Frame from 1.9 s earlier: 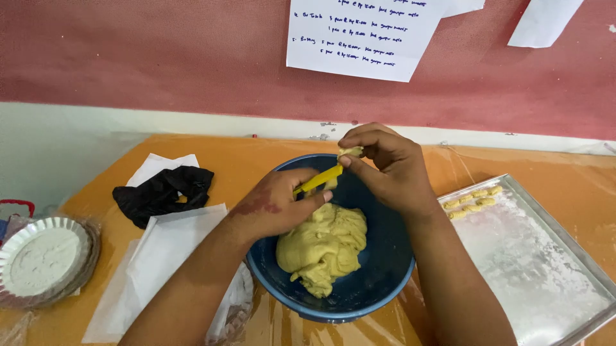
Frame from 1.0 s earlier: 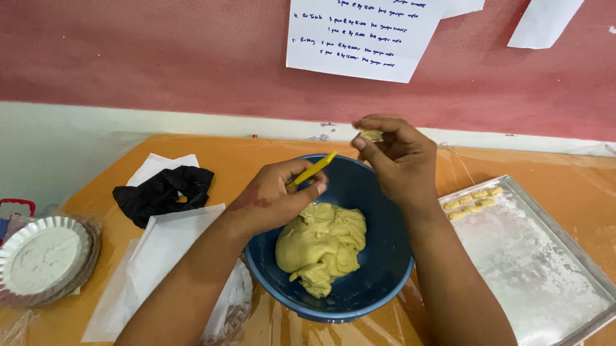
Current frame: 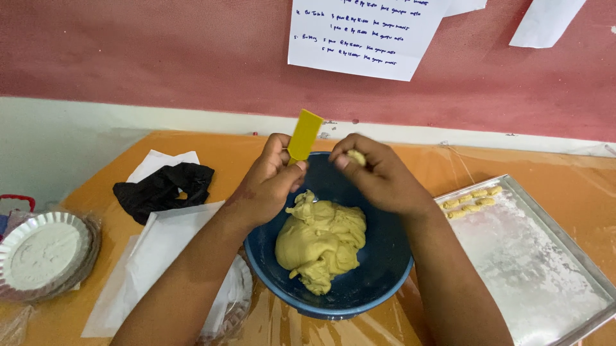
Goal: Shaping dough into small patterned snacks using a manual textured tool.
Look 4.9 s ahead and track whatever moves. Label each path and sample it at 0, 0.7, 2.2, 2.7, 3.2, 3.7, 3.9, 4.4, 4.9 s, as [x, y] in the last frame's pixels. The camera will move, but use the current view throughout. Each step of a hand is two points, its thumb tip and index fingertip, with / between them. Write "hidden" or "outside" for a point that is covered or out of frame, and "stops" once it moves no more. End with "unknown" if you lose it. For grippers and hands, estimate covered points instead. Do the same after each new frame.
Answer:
yellow ridged plastic paddle: [302, 142] [308, 155] [290, 148] [289, 149] [292, 153] [314, 180] [319, 180] [324, 206] [300, 145]
small piece of dough: [356, 157] [323, 172] [316, 165] [324, 169] [316, 174] [340, 151] [343, 164] [343, 159] [343, 154]
left hand: [300, 163]/[306, 154] [319, 164]/[324, 169] [315, 167]/[316, 160] [323, 172]/[321, 166] [316, 174]/[317, 172] [317, 185]/[329, 178] [323, 215]/[325, 195] [338, 219]/[333, 218] [302, 159]/[307, 157]
right hand: [341, 152]/[330, 152] [313, 183]/[311, 162] [331, 166]/[326, 159] [321, 174]/[312, 155] [328, 171]/[327, 174] [342, 154]/[330, 142] [331, 167]/[333, 157] [335, 162]/[321, 160] [350, 142]/[331, 144]

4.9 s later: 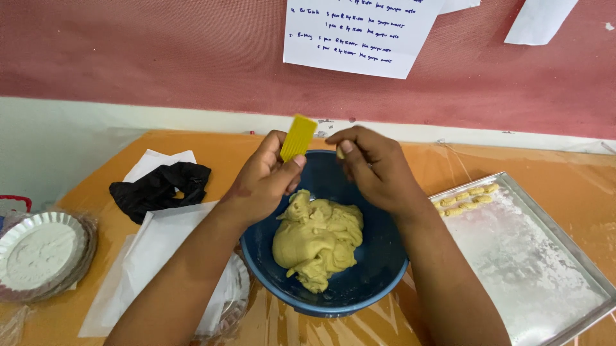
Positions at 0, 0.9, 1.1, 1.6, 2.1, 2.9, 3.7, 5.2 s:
yellow ridged plastic paddle: [296, 143] [310, 161] [307, 164] [306, 171] [304, 171] [300, 166] [300, 172] [295, 171]
small piece of dough: [340, 152] [321, 162] [320, 165] [323, 170] [322, 172] [318, 162] [318, 167] [318, 167]
left hand: [299, 157]/[303, 155] [311, 164]/[309, 187] [313, 168]/[312, 187] [316, 180]/[312, 190] [312, 172]/[300, 193] [305, 166]/[295, 192] [311, 172]/[292, 199] [310, 160]/[292, 198]
right hand: [346, 140]/[328, 142] [320, 165]/[329, 134] [327, 155]/[324, 156] [326, 154]/[323, 162] [324, 154]/[318, 163] [322, 162]/[309, 152] [324, 164]/[314, 168] [331, 166]/[315, 155]

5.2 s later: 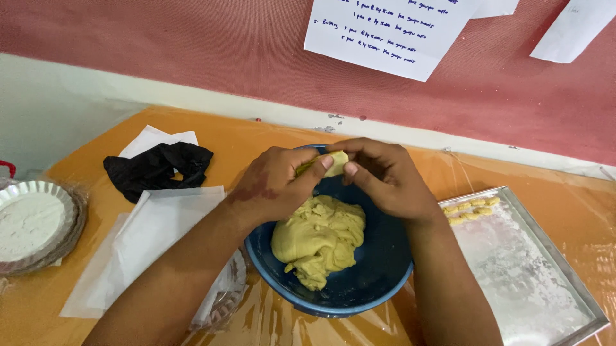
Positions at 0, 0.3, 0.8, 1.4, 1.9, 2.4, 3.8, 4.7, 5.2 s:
yellow ridged plastic paddle: [310, 165] [309, 166] [314, 175] [310, 169] [312, 167] [329, 166] [337, 132] [336, 152] [337, 158]
small piece of dough: [334, 163] [331, 159] [337, 175] [334, 164] [334, 161] [334, 175] [333, 163] [333, 182] [333, 186]
left hand: [327, 155]/[304, 193] [327, 163]/[310, 184] [330, 180]/[318, 193] [334, 167]/[325, 183] [327, 169]/[320, 180] [328, 164]/[310, 191] [330, 165]/[329, 148] [325, 170]/[328, 161] [329, 177]/[327, 169]
right hand: [347, 163]/[331, 151] [347, 160]/[330, 145] [353, 153]/[333, 168] [354, 153]/[329, 168] [351, 163]/[332, 153] [339, 162]/[333, 168] [339, 163]/[337, 144] [336, 169]/[335, 153] [337, 167]/[337, 158]

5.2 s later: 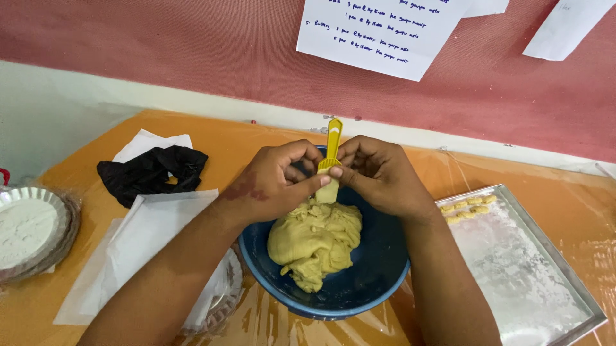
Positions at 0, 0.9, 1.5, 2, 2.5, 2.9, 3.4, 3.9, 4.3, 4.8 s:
yellow ridged plastic paddle: [330, 159] [327, 155] [329, 162] [329, 163] [326, 161] [326, 161] [340, 147] [350, 141] stops
small piece of dough: [327, 186] [324, 182] [328, 190] [325, 190] [320, 189] [321, 188] [333, 170] [339, 164] stops
left hand: [323, 178]/[321, 169] [324, 178]/[320, 173] [320, 172]/[321, 179] [320, 174]/[319, 183] [318, 170]/[313, 185] [317, 163]/[312, 188] [323, 180]/[313, 195] [324, 180]/[316, 202] [331, 195]/[323, 183] [332, 194]/[320, 186]
right hand: [331, 167]/[330, 158] [331, 172]/[326, 163] [331, 171]/[328, 167] [331, 163]/[328, 166] [330, 172]/[323, 163] [334, 167]/[321, 165] [349, 148]/[341, 149] [353, 143]/[344, 143] stops

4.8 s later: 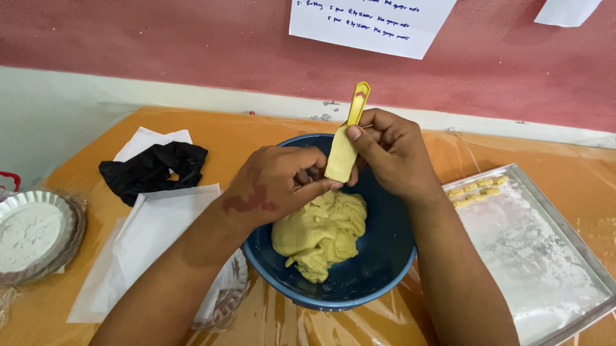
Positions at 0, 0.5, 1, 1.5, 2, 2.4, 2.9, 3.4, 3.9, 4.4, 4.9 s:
yellow ridged plastic paddle: [350, 128] [349, 127] [338, 114] [336, 141] [328, 151] [327, 145] [329, 138] [335, 128] [333, 109] [317, 128] [321, 151]
small piece of dough: [342, 154] [337, 153] [330, 139] [328, 163] [324, 174] [326, 169] [326, 159] [330, 151] [330, 135] [319, 152] [323, 175]
left hand: [332, 184]/[319, 176] [330, 177]/[320, 177] [320, 153]/[317, 160] [324, 165]/[320, 152] [319, 156]/[320, 152] [318, 156]/[318, 160] [323, 161]/[314, 173] [322, 164]/[314, 176] [318, 159]/[313, 173] [314, 144]/[312, 155] [322, 166]/[313, 168]
right hand: [350, 130]/[341, 134] [349, 130]/[343, 134] [332, 156]/[329, 148] [338, 150]/[336, 143] [331, 152]/[325, 154] [335, 149]/[325, 155] [332, 151]/[330, 152] [334, 151]/[332, 152] [333, 160]/[330, 152] [331, 162]/[328, 153] [332, 153]/[325, 155]

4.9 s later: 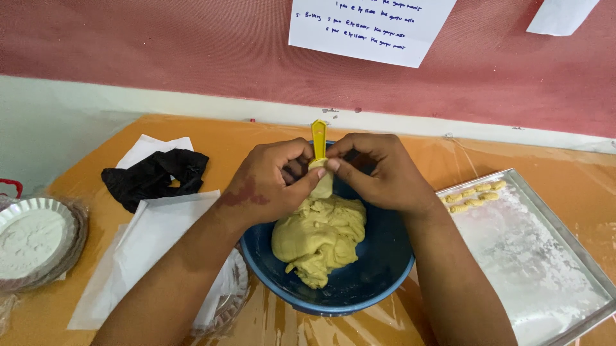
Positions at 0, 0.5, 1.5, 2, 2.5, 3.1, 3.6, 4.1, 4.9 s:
yellow ridged plastic paddle: [320, 157] [320, 157] [306, 114] [301, 115] [302, 136] [324, 152] [324, 156] [323, 147] [331, 147]
small piece of dough: [321, 180] [327, 178] [316, 138] [314, 137] [323, 147] [343, 141] [343, 146] [335, 126] [344, 127]
left hand: [321, 171]/[312, 173] [316, 165]/[317, 177] [314, 153]/[314, 173] [314, 153]/[314, 175] [323, 161]/[318, 162] [318, 158]/[318, 159] [319, 164]/[321, 169] [312, 163]/[322, 156] [320, 175]/[329, 159]
right hand: [331, 159]/[324, 160] [328, 161]/[321, 162] [334, 160]/[323, 137] [329, 164]/[323, 135] [336, 154]/[329, 138] [352, 138]/[349, 132] [358, 135]/[348, 136] [361, 127]/[377, 84] [336, 148]/[352, 91]

